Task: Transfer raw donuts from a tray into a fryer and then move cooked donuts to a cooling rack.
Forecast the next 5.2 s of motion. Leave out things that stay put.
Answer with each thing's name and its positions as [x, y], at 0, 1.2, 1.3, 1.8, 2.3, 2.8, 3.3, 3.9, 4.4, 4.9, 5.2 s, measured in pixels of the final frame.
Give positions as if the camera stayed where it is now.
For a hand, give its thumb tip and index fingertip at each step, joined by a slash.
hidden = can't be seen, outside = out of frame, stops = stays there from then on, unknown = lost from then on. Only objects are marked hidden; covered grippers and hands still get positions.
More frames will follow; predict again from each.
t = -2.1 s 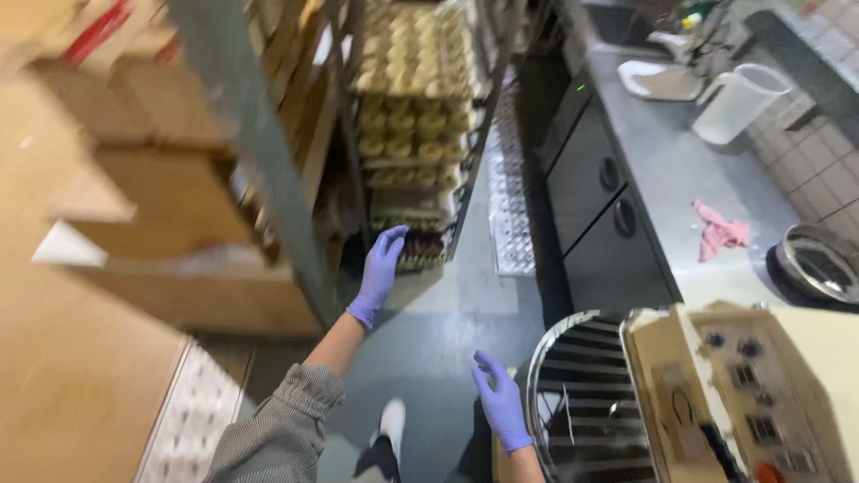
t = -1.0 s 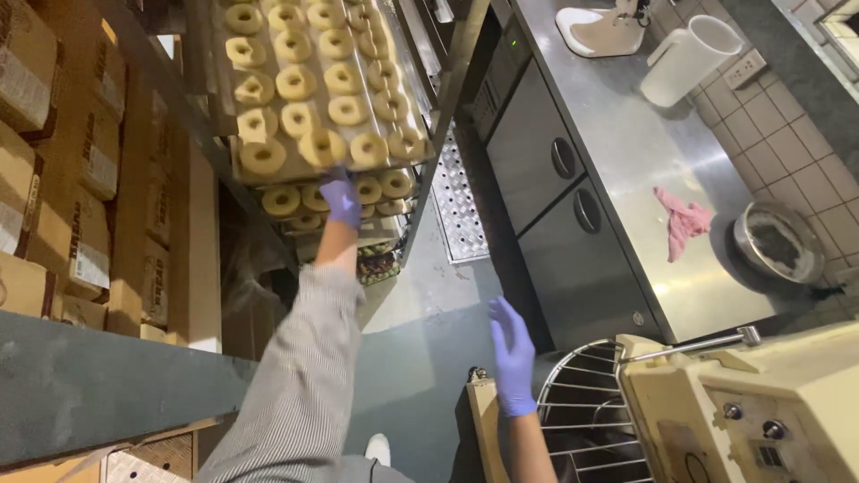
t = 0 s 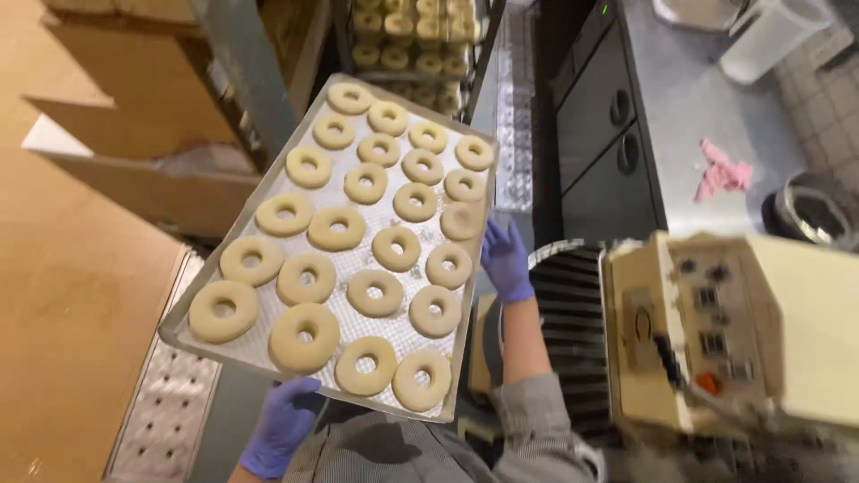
metal baking tray: [352, 241] outside outside outside outside outside outside outside outside outside outside
raw ring donut: [474, 152] outside outside outside outside outside outside outside outside hidden hidden
raw ring donut: [428, 137] outside outside outside outside outside outside outside outside outside outside
raw ring donut: [423, 166] outside outside outside outside outside outside outside outside outside outside
raw ring donut: [464, 185] outside outside outside outside outside outside outside outside outside outside
raw ring donut: [388, 118] [535, 444] [552, 482] outside outside outside outside outside outside outside outside
raw ring donut: [378, 150] [479, 456] outside outside outside outside outside outside outside outside outside
raw ring donut: [349, 97] [524, 388] [545, 422] outside outside outside outside outside outside outside outside
raw ring donut: [333, 130] [466, 399] [484, 426] outside outside outside outside outside outside outside outside
raw ring donut: [309, 166] [408, 406] [424, 425] outside outside outside outside outside outside outside outside
raw ring donut: [365, 182] [426, 466] outside outside outside outside outside outside outside outside outside
raw ring donut: [415, 203] outside outside outside outside outside outside outside outside outside outside
raw ring donut: [396, 248] outside outside outside outside outside outside outside outside outside outside
raw ring donut: [285, 213] [348, 424] [361, 439] outside outside outside outside outside outside outside outside
raw ring donut: [336, 228] [359, 474] outside outside outside outside outside outside outside outside outside
raw ring donut: [251, 260] [296, 436] [307, 444] [340, 482] outside outside outside outside outside outside outside
raw ring donut: [223, 311] [251, 452] [261, 458] outside outside outside outside outside outside outside outside
raw ring donut: [306, 279] outside outside outside outside outside outside outside outside outside outside
raw ring donut: [374, 293] outside outside outside outside outside outside outside outside outside outside
raw ring donut: [305, 337] outside outside outside outside outside outside outside outside outside outside
raw ring donut: [365, 365] outside outside outside outside outside outside outside outside outside outside
raw ring donut: [435, 311] outside outside outside outside outside outside outside outside outside outside
raw ring donut: [421, 381] outside outside outside outside outside outside outside outside outside outside
raw ring donut: [448, 266] outside outside outside outside outside outside outside outside outside outside
raw ring donut: [460, 221] outside outside outside outside outside outside outside outside outside outside
left hand: [312, 397]/[315, 380] outside outside outside outside outside outside outside outside outside outside
right hand: [507, 225]/[483, 217] outside outside outside outside outside outside outside outside outside outside

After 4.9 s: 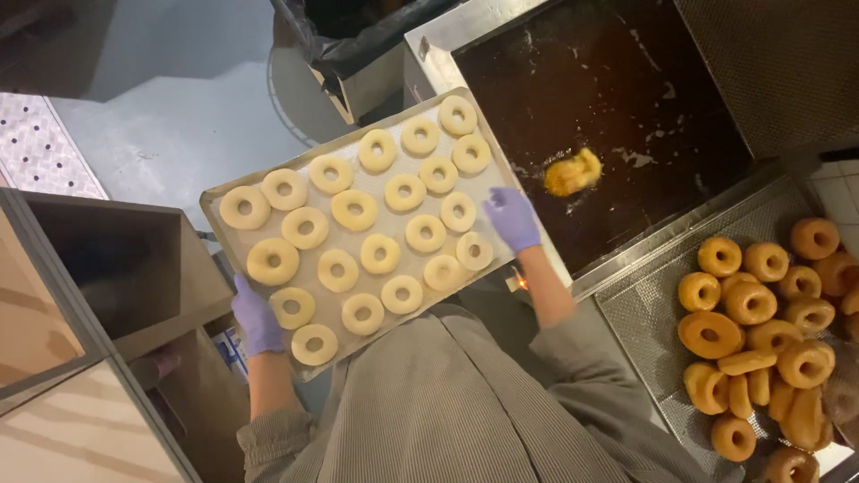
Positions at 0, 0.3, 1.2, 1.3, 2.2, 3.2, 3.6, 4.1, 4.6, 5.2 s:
metal baking tray: [365, 225] [365, 225] [359, 222] [359, 222] [365, 221] [374, 232] [375, 236] [370, 235] [378, 239] [377, 231]
raw ring donut: [458, 211] [451, 203] [463, 198] [461, 193] [569, 176] [687, 143] stops
raw ring donut: [474, 251] [465, 245] [464, 200] [461, 197] [570, 181] [530, 195] stops
raw ring donut: [471, 153] [465, 147] [457, 142] [457, 141] [475, 144] [454, 142] [448, 167] [543, 148] [668, 122] [668, 122]
raw ring donut: [438, 174] [433, 169] [427, 166] [426, 164] [441, 165] [433, 166] [436, 177] [468, 158] [504, 136] [504, 136]
raw ring donut: [456, 115] [450, 110] [442, 105] [442, 104] [460, 105] [446, 109] [455, 115] [448, 113] [456, 114] [445, 112]
raw ring donut: [419, 137] [414, 132] [406, 129] [406, 127] [421, 126] [413, 133] [420, 134] [414, 135] [417, 135] [410, 104]
left hand: [238, 274]/[260, 285] [237, 277]/[259, 282] [234, 277]/[257, 275] [233, 277]/[257, 274] [257, 273]/[255, 269] [249, 277]/[271, 278] [253, 276]/[268, 278] [239, 271]/[264, 268] [247, 274]/[273, 273] [249, 269]/[273, 263]
right hand: [487, 200]/[493, 189] [452, 208]/[466, 199] [473, 215]/[478, 183] [473, 205]/[475, 173] [564, 180]/[575, 176] [468, 142]/[480, 136] [452, 173]/[466, 152] [534, 140]/[546, 126] [459, 112]/[456, 119] [452, 121]/[469, 96]

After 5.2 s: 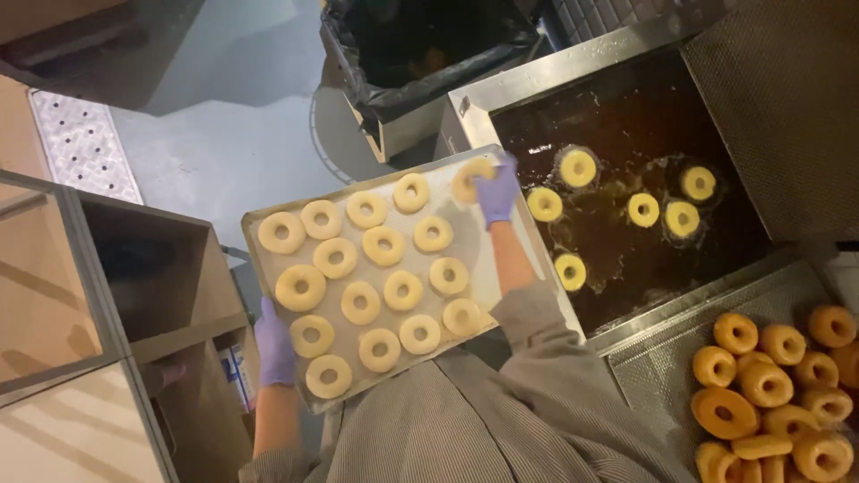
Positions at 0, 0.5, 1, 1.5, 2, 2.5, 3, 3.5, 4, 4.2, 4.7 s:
metal baking tray: [395, 272] [398, 275] [402, 279] [392, 276] [396, 283] [402, 283] [402, 291] [409, 294] [422, 305] [422, 304] [405, 304]
raw ring donut: [478, 174] [671, 213] stops
raw ring donut: [468, 185] [632, 343] stops
raw ring donut: [411, 192] [414, 199] [406, 229] [544, 251] [624, 267] stops
raw ring donut: [432, 233] [436, 241] [431, 246] [531, 247] [620, 356] stops
raw ring donut: [448, 276] [448, 285] [444, 293] [464, 290] [469, 304] [455, 331] [491, 300] [663, 238] stops
raw ring donut: [403, 290] [407, 294] [405, 299] [413, 298] [415, 306] [414, 310] [480, 288] [583, 236] stops
raw ring donut: [366, 208] [373, 211] [370, 217] [373, 214] [376, 222] [376, 226] [376, 231] [378, 235] [379, 239] [404, 265] [541, 232]
raw ring donut: [384, 246] [390, 247] [387, 254] [392, 252] [395, 260] [394, 263] [394, 270] [395, 275] [398, 285] [397, 286] [539, 237]
raw ring donut: [321, 219] [328, 219] [326, 226] [326, 223] [329, 231] [329, 234] [329, 239] [332, 242] [339, 251] stops
raw ring donut: [281, 232] [290, 232] [286, 240] [285, 237] [287, 246] [288, 249] [287, 254] [291, 254] [301, 265] [302, 268] [293, 263]
raw ring donut: [334, 258] [343, 257] [341, 264] [341, 262] [343, 270] [344, 272] [342, 277] [347, 279] [356, 289] [358, 289] [350, 288]
raw ring donut: [360, 302] [367, 303] [368, 309] [368, 309] [369, 315] [371, 318] [370, 324] [373, 327] [384, 336] [386, 336] [377, 335]
raw ring donut: [299, 287] [308, 286] [307, 294] [305, 293] [307, 300] [310, 304] [308, 310] [311, 311] [323, 319] [326, 322] [314, 320]
raw ring donut: [311, 335] [318, 334] [317, 342] [318, 342] [320, 352] [322, 353] [319, 360] [322, 361] [336, 370] [338, 372] [326, 372]
raw ring donut: [378, 349] [385, 351] [386, 357] [388, 355] [391, 363] [392, 365] [389, 372] [392, 376] [405, 384] [408, 385] [399, 384]
raw ring donut: [327, 376] [334, 376] [336, 385] [336, 385] [340, 393] [341, 396] [338, 403] [341, 406] [355, 414] [359, 415] [347, 416]
raw ring donut: [419, 334] [425, 336] [426, 341] [428, 339] [431, 345] [432, 348] [429, 355] [433, 360] [444, 367] [446, 367] [439, 367]
raw ring donut: [462, 317] [467, 319] [466, 323] [468, 320] [470, 327] [472, 331] [471, 337] [474, 343] stops
left hand: [268, 297]/[290, 293] [272, 298]/[296, 297] [271, 305]/[297, 305] [277, 310]/[289, 302] [273, 315]/[296, 309] [275, 318]/[296, 315] [273, 323]/[294, 314] [287, 328]/[292, 323] [288, 336]/[313, 329] [290, 337]/[310, 331] [279, 335]/[301, 334]
right hand: [478, 176]/[496, 155] [514, 174]/[516, 167] [427, 203]/[433, 189] [518, 219]/[536, 193] [488, 244]/[489, 241] [450, 297]/[447, 276] [481, 281]/[500, 250] [546, 205]/[555, 188] [384, 231]/[388, 221] [407, 256]/[401, 236] [535, 231]/[549, 212]

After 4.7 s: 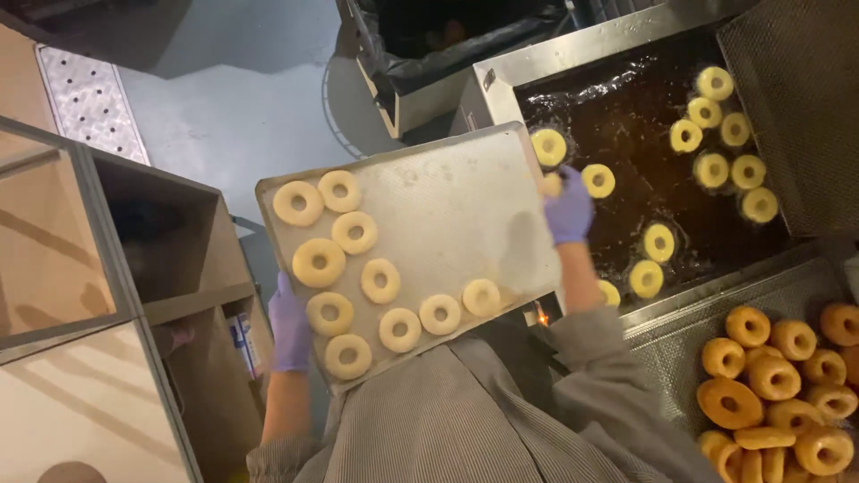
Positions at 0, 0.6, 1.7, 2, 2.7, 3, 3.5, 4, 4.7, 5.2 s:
metal baking tray: [409, 251] [446, 256] [431, 252] [435, 258] [441, 265] [437, 265] [424, 260] [441, 271] [440, 256] [428, 258]
raw ring donut: [552, 184] [603, 203] hidden hidden hidden hidden hidden hidden hidden hidden
raw ring donut: [549, 189] [623, 196] hidden hidden hidden hidden hidden hidden hidden hidden
raw ring donut: [340, 190] [369, 195] [578, 176] [613, 194] hidden hidden hidden hidden hidden hidden
raw ring donut: [298, 203] [326, 207] [577, 186] [594, 200] hidden hidden hidden hidden hidden hidden
raw ring donut: [354, 232] [332, 260] [358, 234] [349, 256] [361, 347] [463, 289] [585, 199] [599, 219] stops
raw ring donut: [380, 280] [397, 289] [394, 278] [397, 287] [401, 319] [461, 281] [533, 250] [603, 221] [603, 221] hidden
raw ring donut: [318, 262] [291, 292] [319, 265] [309, 287] [299, 333] [342, 304] [323, 307] [288, 335] [359, 327] [589, 216]
raw ring donut: [329, 313] [314, 335] [335, 314] [327, 333] [323, 369] [353, 346] [334, 348] [307, 375] [362, 335] [584, 225]
raw ring donut: [400, 329] [414, 338] [411, 327] [415, 337] [420, 354] [423, 346] [403, 351] [410, 363] [415, 341] [410, 340]
raw ring donut: [348, 356] [363, 362] [361, 353] [364, 362] [372, 379] [372, 372] [351, 375] [362, 385] [365, 360] [359, 363]
raw ring donut: [440, 314] [453, 325] [452, 313] [452, 325] [455, 345] [461, 331] [443, 338] [453, 341] [461, 320] [449, 328]
raw ring donut: [481, 297] hidden [494, 297] [497, 307] [504, 314] [496, 314] [486, 319] [495, 329] [497, 307] [491, 312]
left hand: [282, 273]/[304, 275] [312, 275]/[333, 272] [303, 271]/[320, 274] [309, 276]/[326, 278] [318, 290]/[340, 290] [311, 286]/[331, 292] [293, 286]/[314, 286] [313, 292]/[333, 291] [312, 273]/[336, 274] [303, 275]/[326, 274]
right hand: [545, 185]/[561, 165] [379, 185]/[380, 178] [580, 169]/[601, 147] [532, 173]/[530, 149] [414, 301]/[409, 281] [476, 271]/[482, 245] [583, 191]/[602, 171] [350, 275]/[357, 261] [400, 300]/[403, 272] [591, 195]/[605, 179]

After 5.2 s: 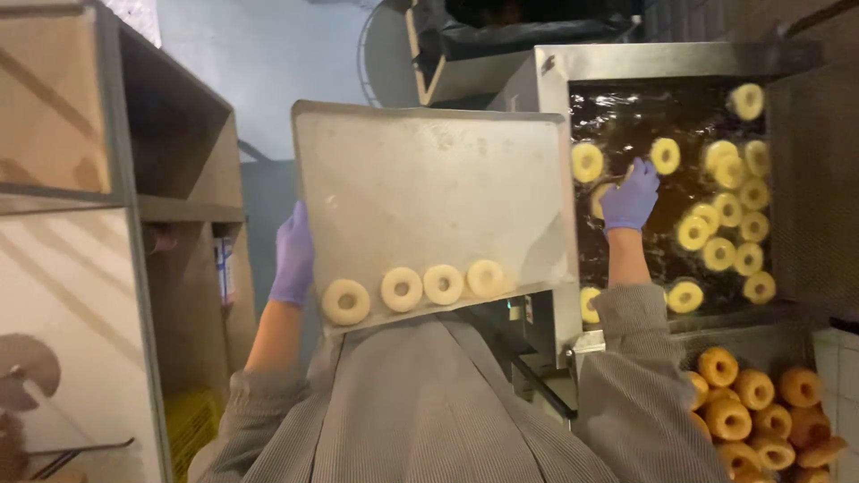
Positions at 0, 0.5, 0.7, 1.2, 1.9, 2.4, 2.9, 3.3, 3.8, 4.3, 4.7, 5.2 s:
metal baking tray: [432, 212] [436, 229] [433, 231] [433, 230] [432, 229] [424, 217] [418, 216] [417, 207] [425, 207] [433, 216] [435, 220] [436, 211]
raw ring donut: [608, 196] [619, 222] [619, 222] [619, 222] [619, 222] hidden hidden hidden hidden hidden hidden hidden
raw ring donut: [401, 288] [397, 319] [386, 338] [388, 307] [624, 224] hidden hidden hidden hidden hidden hidden hidden
raw ring donut: [346, 302] [321, 348] [302, 355] [357, 352] [613, 226] stops
raw ring donut: [443, 284] [390, 331] [362, 356] [418, 337] [441, 328] [451, 351] [609, 223] [638, 209] [689, 185] stops
raw ring donut: [486, 278] [485, 296] [481, 300] [487, 296] [488, 295] [486, 287] [485, 279] [486, 273] [484, 275] [472, 217] stops
left hand: [300, 203]/[323, 209] [303, 228]/[324, 235] [299, 230]/[318, 238] [300, 221]/[319, 230] [298, 220]/[318, 220] [291, 217]/[319, 222] [285, 213]/[309, 221] [287, 204]/[313, 212] [294, 206]/[319, 216] [304, 207]/[327, 217] [306, 208]/[327, 214] [304, 205]/[325, 209]
right hand: [609, 180]/[626, 166] [403, 312]/[396, 295] [389, 335]/[393, 317] [396, 312]/[404, 274] [508, 239]/[508, 224] [451, 280]/[453, 267] [573, 219]/[579, 203] [579, 194]/[579, 181] [488, 269]/[488, 262] [475, 225]/[473, 210] [479, 217]/[482, 203] [489, 213]/[477, 202]

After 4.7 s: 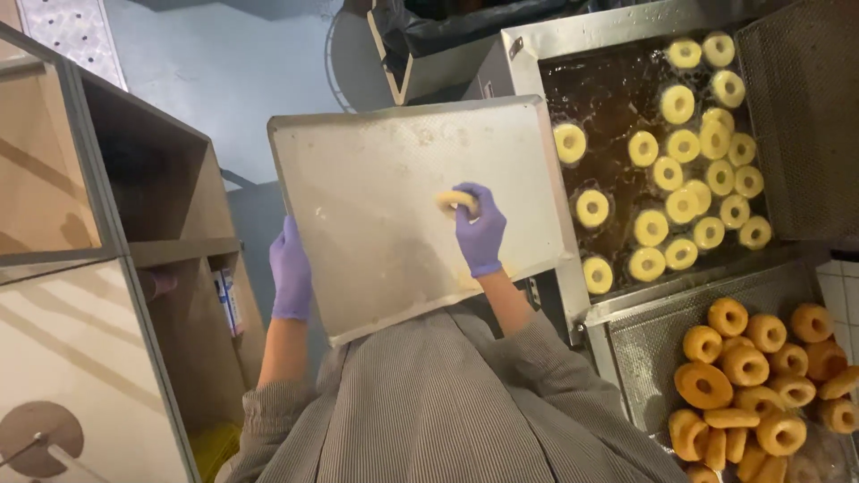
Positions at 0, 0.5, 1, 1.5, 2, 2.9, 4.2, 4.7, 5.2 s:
metal baking tray: [419, 212] [418, 203] [407, 208] [408, 181] [370, 125] outside outside outside outside
raw ring donut: [456, 203] [455, 200] [599, 191] [629, 137] hidden hidden hidden hidden hidden
left hand: [288, 218]/[311, 221] [286, 216]/[308, 217] [278, 219]/[302, 227] [306, 230]/[319, 205] [263, 211]/[267, 183] outside outside outside outside
right hand: [461, 203]/[462, 188] [470, 197]/[457, 188] [616, 183]/[622, 173] [514, 280]/[515, 281] [403, 240]/[413, 206] outside outside outside [511, 73]/[546, 79]

